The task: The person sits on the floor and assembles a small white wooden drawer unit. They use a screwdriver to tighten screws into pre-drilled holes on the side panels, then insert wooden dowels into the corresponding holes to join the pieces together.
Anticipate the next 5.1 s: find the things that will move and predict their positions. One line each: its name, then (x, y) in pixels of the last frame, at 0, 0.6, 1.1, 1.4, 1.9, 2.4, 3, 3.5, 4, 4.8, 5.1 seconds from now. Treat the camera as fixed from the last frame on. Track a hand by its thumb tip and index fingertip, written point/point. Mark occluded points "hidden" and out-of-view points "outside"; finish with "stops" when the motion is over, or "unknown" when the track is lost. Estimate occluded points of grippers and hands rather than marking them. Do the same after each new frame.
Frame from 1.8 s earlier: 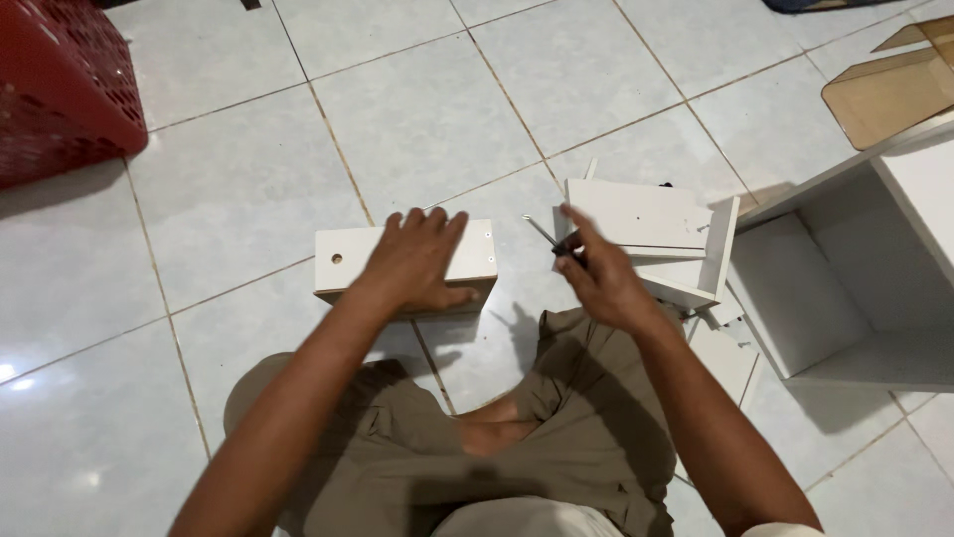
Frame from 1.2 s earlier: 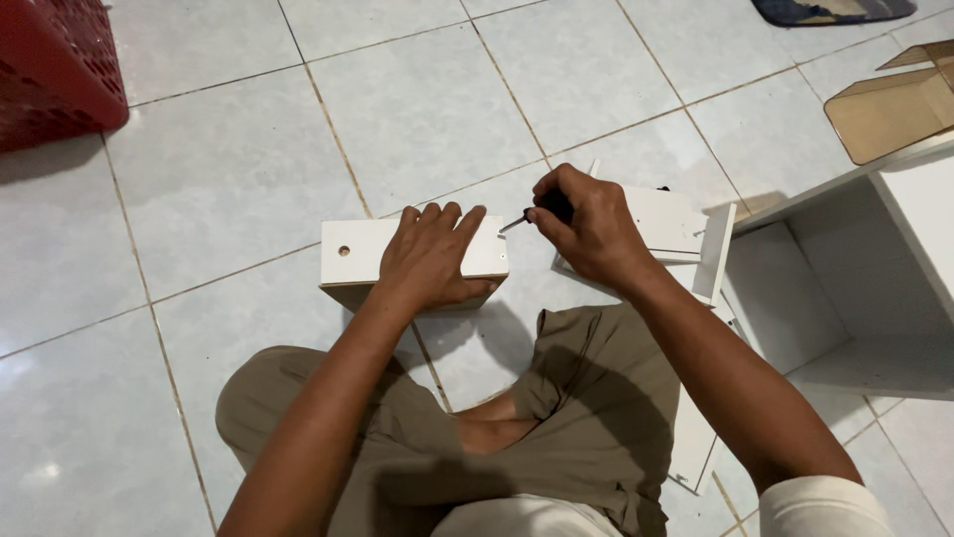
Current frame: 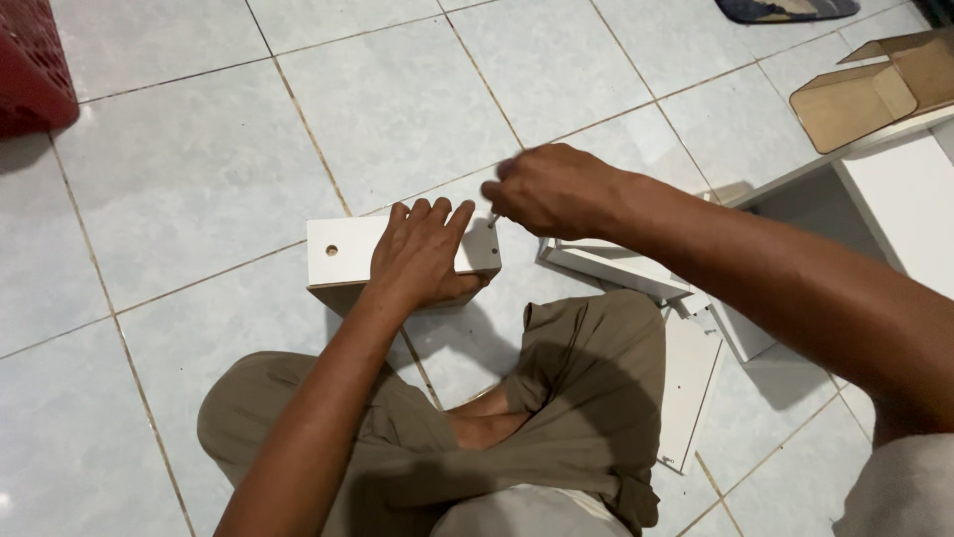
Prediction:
left hand: (474, 286)/(464, 204) (472, 285)/(458, 209) (470, 284)/(462, 204) (474, 281)/(464, 202) (471, 284)/(465, 201) (475, 282)/(462, 202) (470, 282)/(462, 201) (466, 282)/(460, 200) (489, 261)/(474, 194) (479, 236)/(481, 210) (481, 233)/(483, 206)
right hand: (495, 204)/(515, 199) (490, 207)/(525, 197) (487, 207)/(486, 196) (501, 195)/(488, 184) (487, 201)/(481, 188) (492, 190)/(497, 184) (499, 202)/(508, 188) (492, 208)/(506, 177) (491, 207)/(476, 186) (495, 200)/(477, 191) (504, 205)/(484, 191)

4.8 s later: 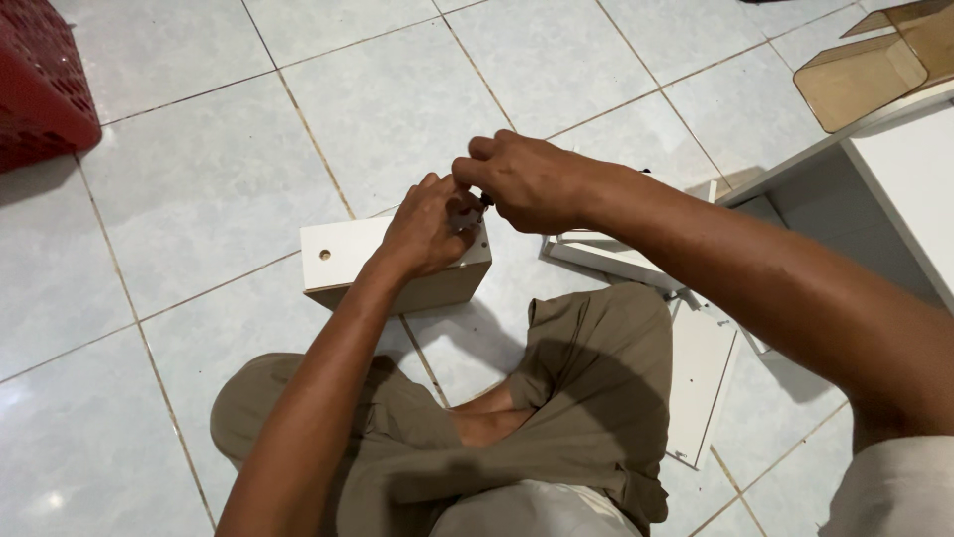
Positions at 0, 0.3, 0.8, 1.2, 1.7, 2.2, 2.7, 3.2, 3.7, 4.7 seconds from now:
black-handled screwdriver: (487, 195) (489, 197) (486, 194) (484, 199) (511, 209) (503, 208) (492, 210) stops
left hand: (469, 232)/(471, 206) (471, 229)/(472, 202) (474, 229)/(466, 212) (476, 225)/(476, 209) (480, 216)/(473, 209) (473, 217)/(473, 213) (471, 206)/(477, 208) (476, 215)/(484, 219) (470, 220)/(475, 210) (467, 205)/(478, 208)
right hand: (478, 194)/(460, 186) (488, 199)/(469, 187) (483, 196)/(448, 187) (483, 200)/(478, 189) (507, 221)/(515, 201) (500, 219)/(507, 199) (475, 216)/(476, 211) (480, 224)/(457, 219) (477, 233)/(465, 219) (499, 205)/(490, 211)

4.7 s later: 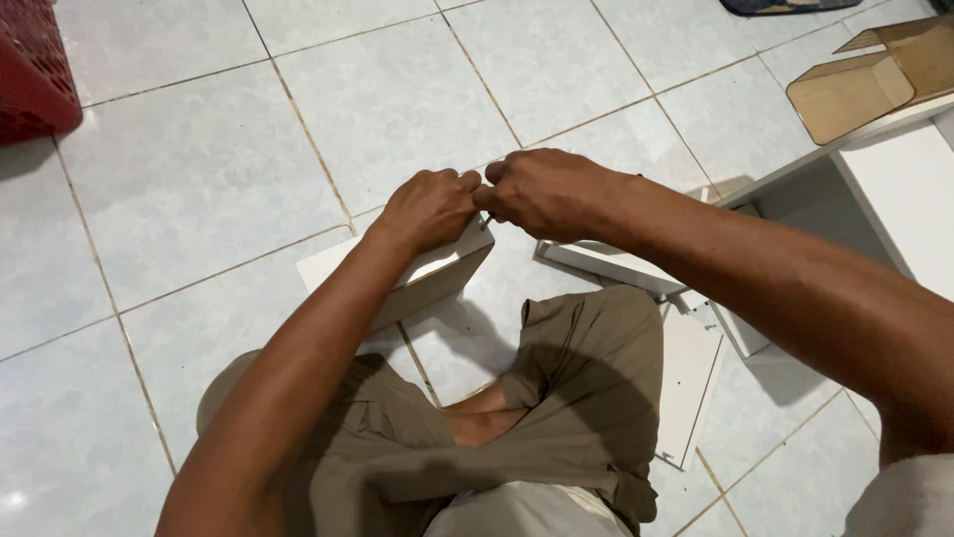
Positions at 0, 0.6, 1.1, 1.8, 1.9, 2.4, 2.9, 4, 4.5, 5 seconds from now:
small white wooden drawer with a round hole: (401, 273) (414, 283) (421, 284) (419, 286) (423, 287) (433, 290) (433, 290) (432, 293) (451, 298) (473, 303)
left hand: (469, 203)/(479, 207) (469, 201)/(464, 200) (473, 200)/(466, 200) (474, 206)/(462, 207) (476, 203)/(468, 203) (482, 190)/(466, 196) (476, 194)/(475, 190) (460, 203)/(454, 205) (463, 210)/(475, 202) (462, 221)/(478, 186)
right hand: (504, 205)/(494, 211) (495, 209)/(499, 204) (493, 198)/(517, 193) (502, 204)/(506, 192) (500, 202)/(492, 197) (498, 190)/(518, 190) (501, 191)/(518, 182) (503, 186)/(496, 187) (496, 191)/(517, 190) (494, 189)/(519, 173)

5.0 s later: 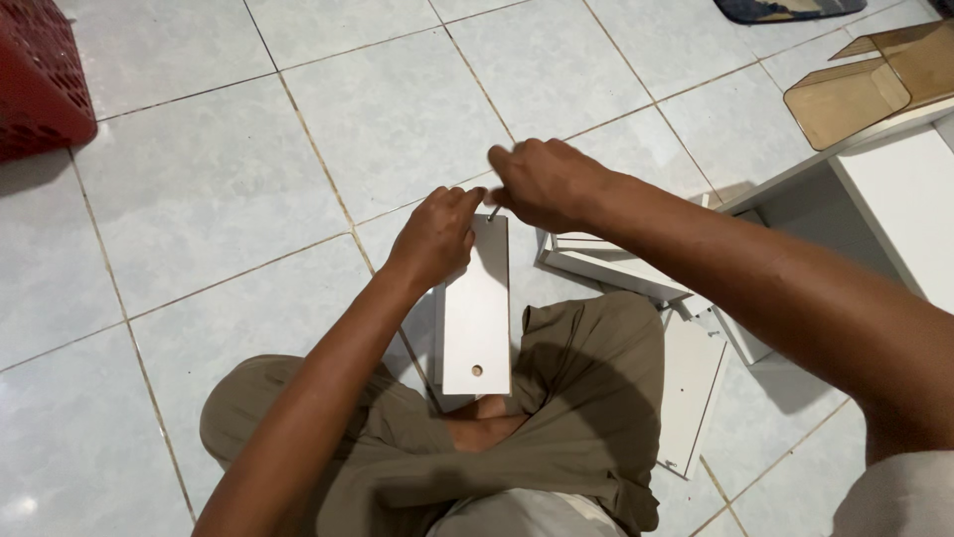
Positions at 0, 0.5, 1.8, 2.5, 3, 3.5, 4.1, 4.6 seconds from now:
small white wooden drawer with a round hole: (474, 309) (496, 302) (494, 302) (496, 302) (496, 302) (494, 304) (502, 296) (503, 294)
black-handled screwdriver: (502, 197) (504, 193) (495, 190) (492, 189) (513, 167) (494, 184) (487, 190) (497, 188)
left hand: (464, 228)/(479, 193) (471, 210)/(468, 204) (465, 228)/(473, 206) (466, 205)/(463, 140) (511, 175)/(533, 124) (513, 176)/(527, 155) (489, 180)/(521, 148) (513, 172)/(537, 138)
right hand: (494, 196)/(518, 180) (505, 200)/(496, 191) (491, 197)/(486, 191) (482, 207)/(464, 164) (496, 174)/(522, 149) (468, 325)/(499, 238) (475, 317)/(506, 236) (475, 318)/(507, 236)

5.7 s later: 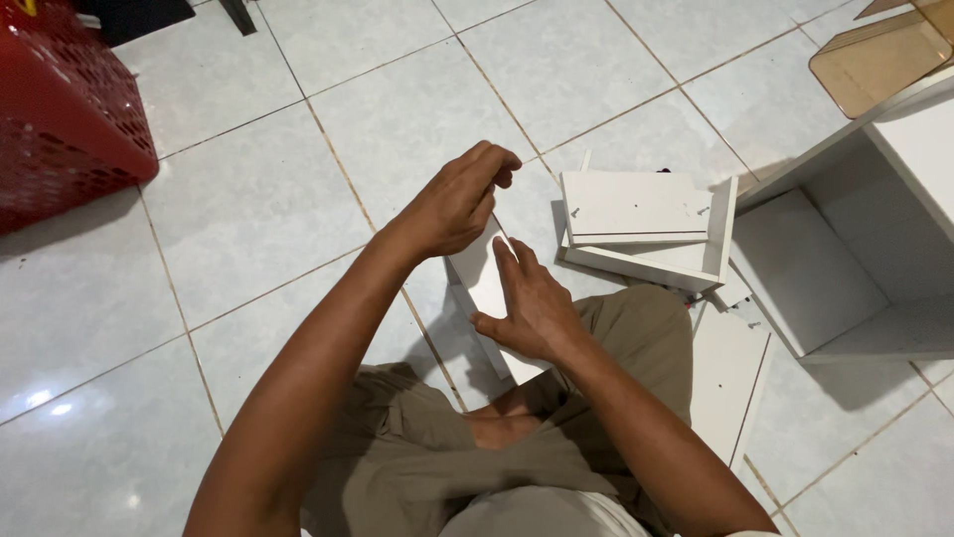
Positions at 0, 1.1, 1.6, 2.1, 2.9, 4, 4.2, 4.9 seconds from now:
left hand: (486, 188)/(518, 161) (496, 183)/(498, 163) (494, 185)/(512, 154) (504, 188)/(518, 150) (506, 182)/(506, 156) (506, 185)/(504, 158) (502, 192)/(514, 155) (517, 192)/(448, 195)
right hand: (475, 324)/(504, 239) (476, 326)/(501, 243) (476, 325)/(501, 242) (474, 329)/(500, 243) (477, 326)/(502, 241) (477, 328)/(501, 242) (473, 319)/(498, 242) (466, 229)/(464, 233)

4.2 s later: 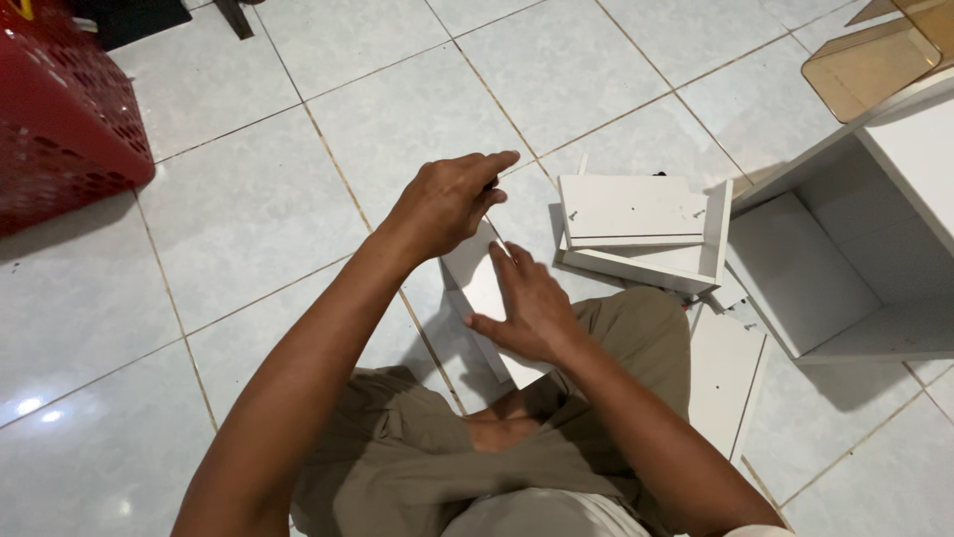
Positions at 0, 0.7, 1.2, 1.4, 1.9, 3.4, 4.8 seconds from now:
black-handled screwdriver: (484, 189) (464, 197) (468, 186) (399, 166) (426, 248) (419, 260) (411, 185)
left hand: (502, 194)/(515, 158) (518, 194)/(449, 197) (494, 188)/(455, 176) (417, 153)/(403, 156) (441, 248)/(437, 233) (442, 248)/(433, 244) (420, 167)/(431, 157)
right hand: (473, 320)/(498, 244) (466, 231)/(464, 235) (468, 229)/(468, 228) (456, 229)/(463, 227) (451, 224)/(461, 227) (459, 231)/(487, 226) (440, 228)/(434, 174)

